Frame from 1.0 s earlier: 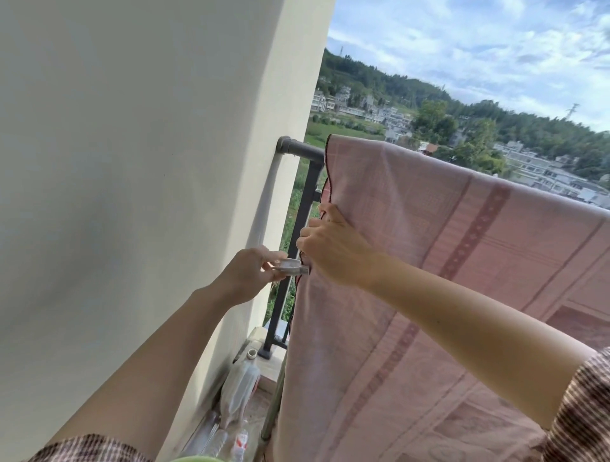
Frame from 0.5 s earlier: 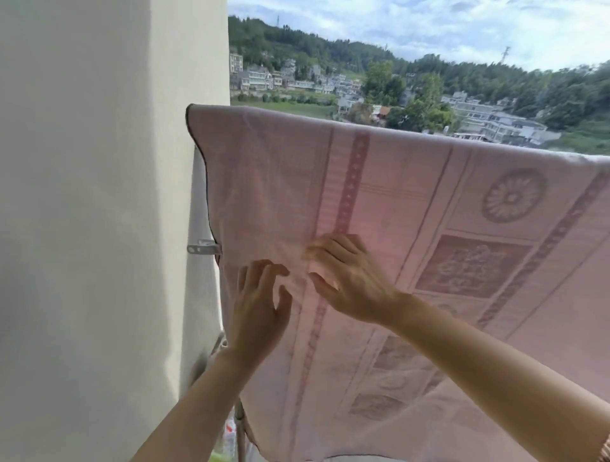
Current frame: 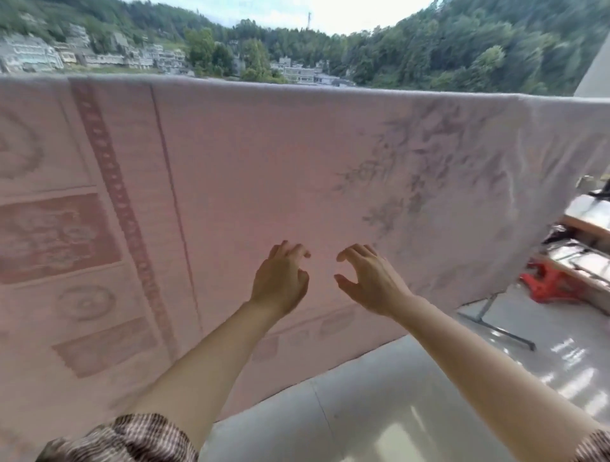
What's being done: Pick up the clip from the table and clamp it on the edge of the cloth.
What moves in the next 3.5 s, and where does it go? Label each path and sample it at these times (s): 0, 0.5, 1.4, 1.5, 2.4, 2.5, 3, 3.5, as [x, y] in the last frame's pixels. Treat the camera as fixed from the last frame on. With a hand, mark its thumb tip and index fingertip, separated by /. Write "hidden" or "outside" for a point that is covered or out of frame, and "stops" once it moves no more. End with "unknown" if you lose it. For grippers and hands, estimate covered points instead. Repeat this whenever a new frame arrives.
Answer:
left hand: [298, 268]/[307, 252] [499, 247]/[503, 236] outside outside outside outside outside outside
right hand: [334, 272]/[336, 255] [530, 264]/[537, 256] outside outside outside outside outside outside

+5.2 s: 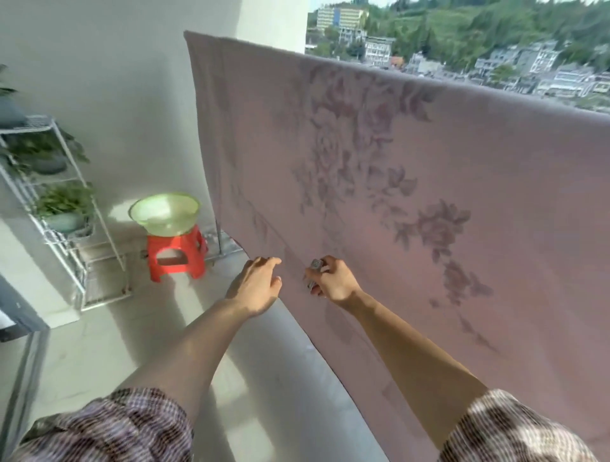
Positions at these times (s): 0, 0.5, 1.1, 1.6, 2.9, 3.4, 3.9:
silver metal clip: [315, 271] [210, 173] [183, 133] [178, 121] [197, 130] [196, 127] [190, 122]
left hand: [276, 276]/[279, 258] [186, 180]/[190, 179] [174, 126]/[179, 133] [177, 122]/[176, 121] [197, 133]/[197, 131] [197, 129]/[196, 129] [188, 121]/[190, 126]
right hand: [308, 277]/[312, 279] [212, 178]/[209, 177] [185, 128]/[186, 127] [185, 119]/[188, 121] [199, 112]/[195, 111] stops

